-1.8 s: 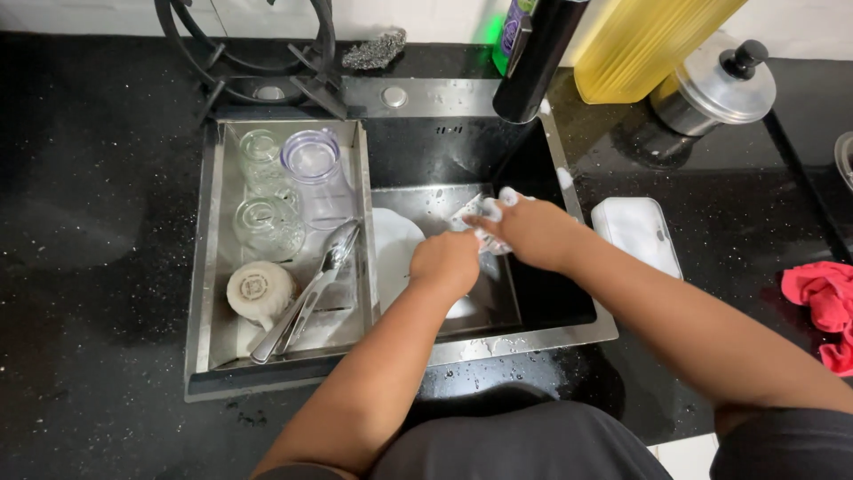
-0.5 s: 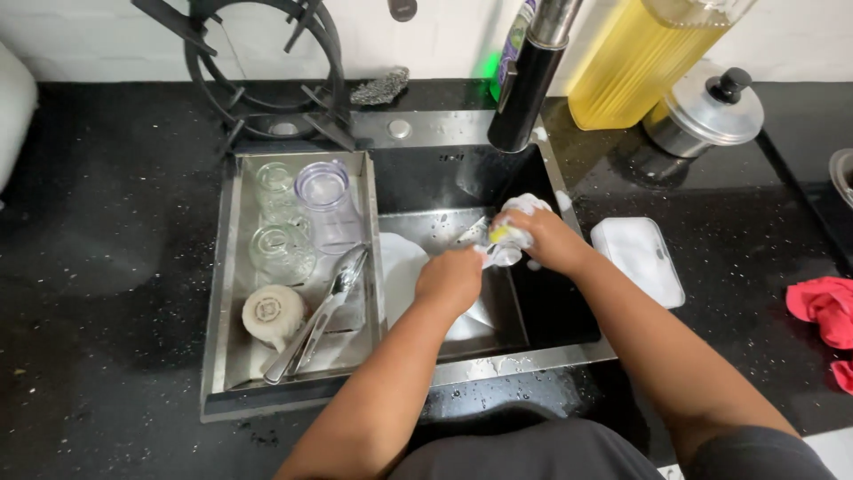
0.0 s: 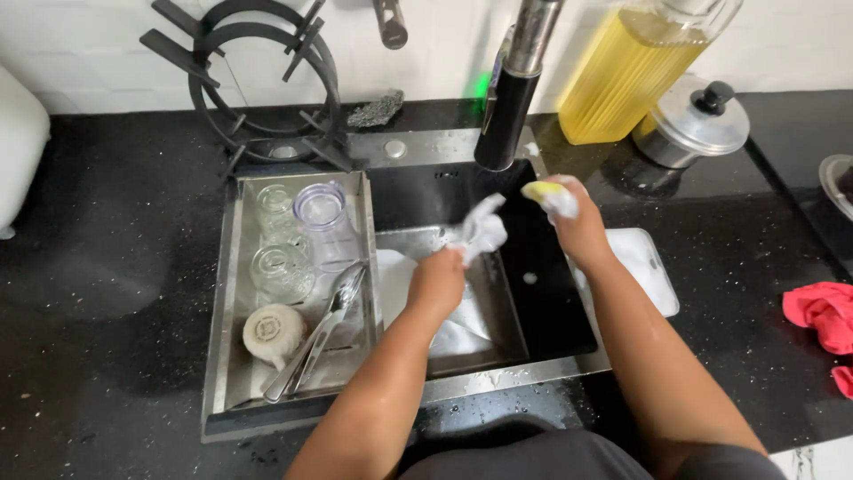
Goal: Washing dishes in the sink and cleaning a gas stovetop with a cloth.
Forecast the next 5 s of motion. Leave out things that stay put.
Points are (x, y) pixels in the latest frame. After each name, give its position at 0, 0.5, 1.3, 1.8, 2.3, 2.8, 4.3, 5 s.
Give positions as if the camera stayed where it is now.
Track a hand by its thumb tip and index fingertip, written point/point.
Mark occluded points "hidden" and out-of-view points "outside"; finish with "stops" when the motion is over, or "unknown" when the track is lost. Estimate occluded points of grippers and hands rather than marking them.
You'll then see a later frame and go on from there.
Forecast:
bunch of metal spoons: (467, 237) (465, 221) (485, 244) (493, 263) (480, 252) (412, 246) (456, 265) (455, 258)
yellow sponge: (546, 195) (474, 212) (503, 231) (512, 234) (504, 249) (598, 254) (647, 308) (647, 308)
left hand: (464, 258)/(463, 264) (467, 240)/(475, 252) (483, 259)/(486, 251) (480, 234)/(489, 227) (478, 238)/(496, 240) (408, 232)/(416, 232) (463, 257)/(468, 246) (459, 248)/(465, 242)
right hand: (540, 212)/(535, 195) (477, 224)/(465, 211) (492, 233)/(483, 234) (499, 252)/(491, 245) (493, 264)/(482, 259) (573, 266)/(584, 240) outside (397, 78)/(409, 71)

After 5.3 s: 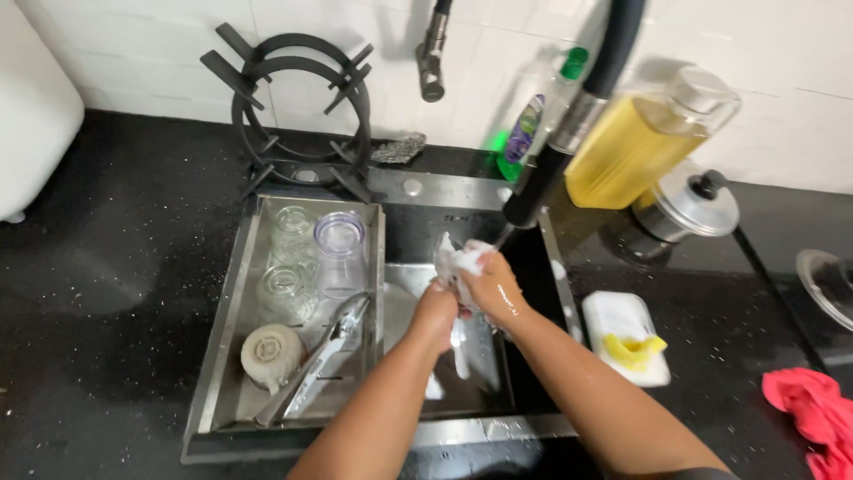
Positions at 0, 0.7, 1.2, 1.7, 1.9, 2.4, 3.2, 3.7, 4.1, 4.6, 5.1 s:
bunch of metal spoons: (454, 291) (468, 273) (452, 276) (457, 277) (453, 281) (448, 280) (452, 294) (449, 296) (458, 324) (452, 327) (445, 304)
left hand: (461, 287)/(470, 277) (465, 279)/(462, 289) (456, 281)/(463, 288) (460, 284)/(464, 286) (459, 288)/(466, 286) (456, 282)/(465, 288) (453, 280)/(465, 292) (455, 291)/(462, 296) (472, 313)/(479, 306) (463, 309)/(468, 313) (456, 289)/(463, 297)
right hand: (457, 270)/(459, 251) (477, 250)/(471, 248) (475, 251)/(463, 248) (464, 264)/(454, 256) (440, 263)/(438, 255) (465, 259)/(453, 273) (463, 283)/(460, 262) (462, 277)/(459, 261) (462, 286)/(461, 258) (467, 272)/(455, 276) (458, 282)/(450, 265)

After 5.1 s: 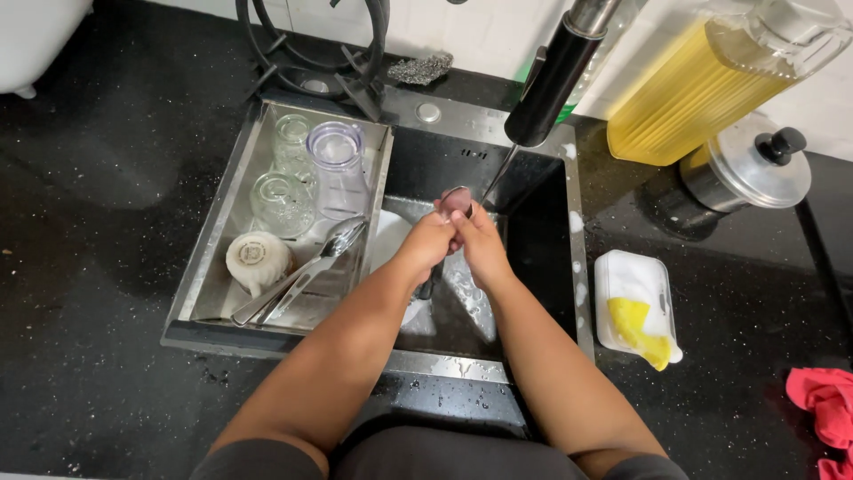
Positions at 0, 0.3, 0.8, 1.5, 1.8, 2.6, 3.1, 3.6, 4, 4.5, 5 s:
bunch of metal spoons: (445, 233) (446, 233) (451, 239) (443, 237) (449, 248) (452, 227) (463, 218) (452, 211) (458, 207) (450, 254) (450, 248)
left hand: (461, 220)/(468, 229) (457, 218)/(469, 219) (459, 228)/(464, 234) (454, 216)/(457, 238) (470, 229)/(471, 245) (457, 215)/(452, 232) (446, 219)/(452, 221) (444, 186)/(462, 189) (469, 209)/(483, 210) (475, 255)/(474, 261) (468, 246)/(474, 249)
right hand: (459, 210)/(454, 192) (466, 204)/(450, 195) (457, 221)/(459, 186) (460, 209)/(454, 198) (463, 209)/(453, 204) (461, 209)/(437, 212) (465, 207)/(458, 206) (459, 212)/(444, 225) (463, 223)/(450, 218) (465, 215)/(467, 189) (458, 220)/(455, 217)

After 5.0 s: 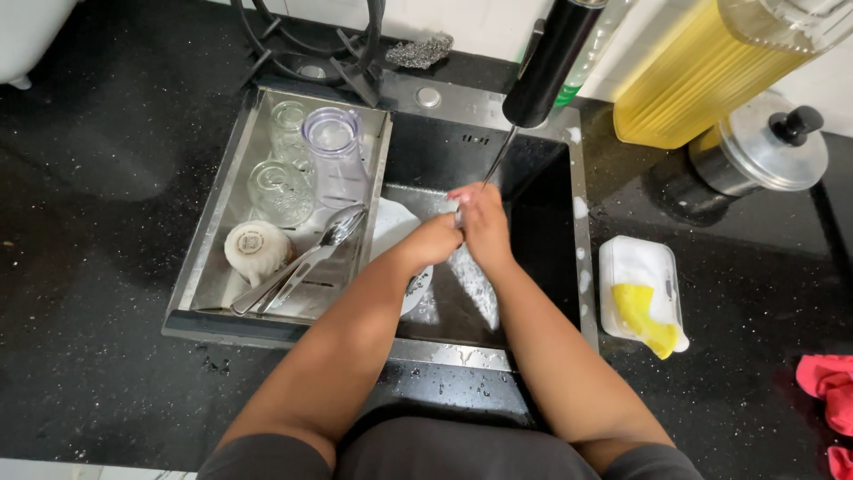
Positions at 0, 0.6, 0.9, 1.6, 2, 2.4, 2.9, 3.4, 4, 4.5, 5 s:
bunch of metal spoons: (446, 233) (455, 232) (465, 218) (377, 91) (315, 216) hidden hidden hidden hidden hidden hidden
left hand: (465, 231)/(472, 234) (468, 221)/(476, 228) (480, 219)/(487, 229) (395, 116)/(407, 121) (307, 218)/(308, 199) (349, 189)/(338, 151) outside (442, 25)/outside (409, 232)/(414, 205) (391, 240)/(405, 214) (402, 238)/(416, 212)
right hand: (454, 205)/(452, 201) (488, 182)/(473, 192) (482, 182)/(472, 185) (426, 202)/(415, 201) (423, 216)/(414, 215) (431, 218)/(411, 205) (418, 213)/(439, 164) (440, 216)/(450, 176) (469, 224)/(476, 195) (412, 252)/(433, 236) (411, 253)/(417, 241)

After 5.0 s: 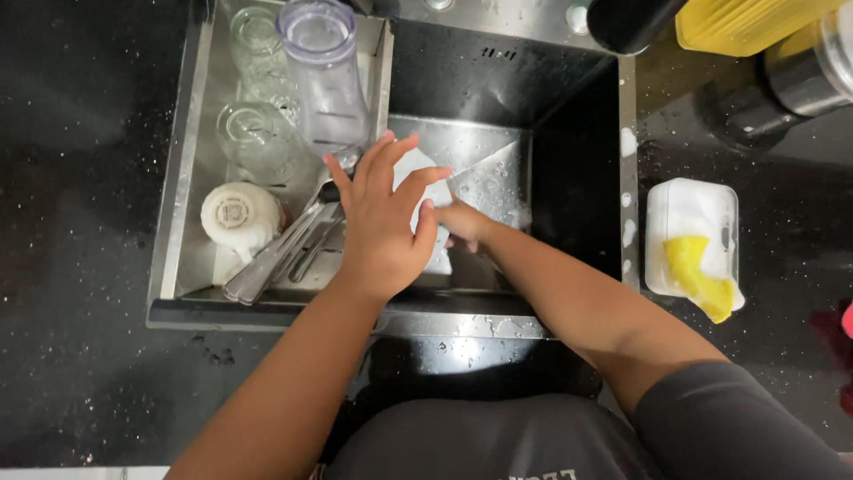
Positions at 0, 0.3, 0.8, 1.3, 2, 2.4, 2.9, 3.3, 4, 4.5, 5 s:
white plate with black floral pattern: (421, 207) (423, 213) (424, 215) (457, 204) (462, 205) (478, 193) stops
left hand: (426, 207)/(448, 176) (430, 213)/(450, 182) (426, 216)/(444, 185) (430, 215)/(448, 185) (488, 172)/(510, 101) outside outside outside (527, 61)/(539, 39) outside (521, 101)/(517, 93)
right hand: (421, 209)/(425, 192) (431, 213)/(433, 185) (454, 211)/(450, 185) (506, 198)/(501, 182) (499, 185)/(526, 146) (482, 157)/(478, 149) (492, 147)/(485, 150) (487, 144)/(483, 148) (481, 154)/(474, 157) (506, 172)/(492, 161) (637, 179)/(657, 180)

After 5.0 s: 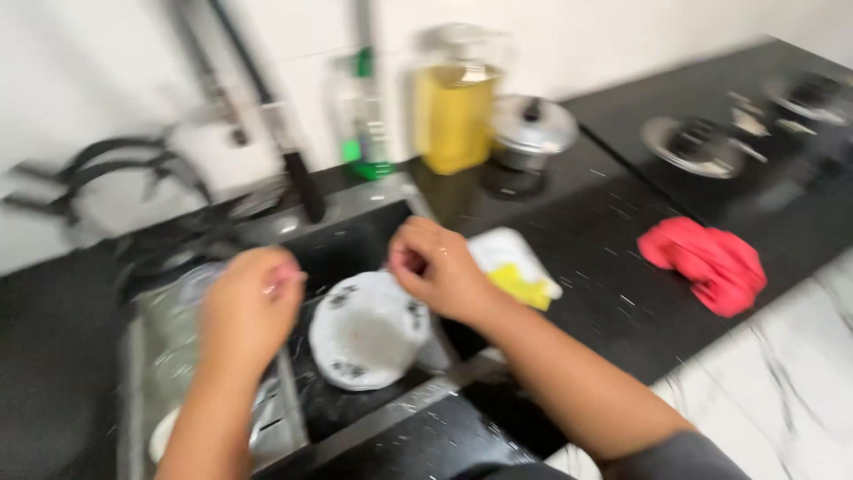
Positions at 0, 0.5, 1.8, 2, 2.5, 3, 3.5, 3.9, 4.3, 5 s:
red cloth: (706, 264) (706, 264) (735, 243) (761, 254) outside outside outside outside stops
garlic peel scrap: hidden (753, 76) (753, 76) (753, 76) (753, 76) (753, 76) (753, 76) (753, 76) (753, 76) (772, 74)
left hand: (295, 274)/(291, 271) (325, 359)/(310, 320) (737, 259)/(730, 207) (765, 242)/(742, 230) outside/(845, 235) outside (848, 184)/(828, 163) outside/(836, 162) stops
right hand: (395, 269)/(402, 264) (411, 312)/(406, 305) (847, 395)/(825, 359) outside outside outside outside outside (821, 80)/(819, 81) (788, 73)/(776, 71)

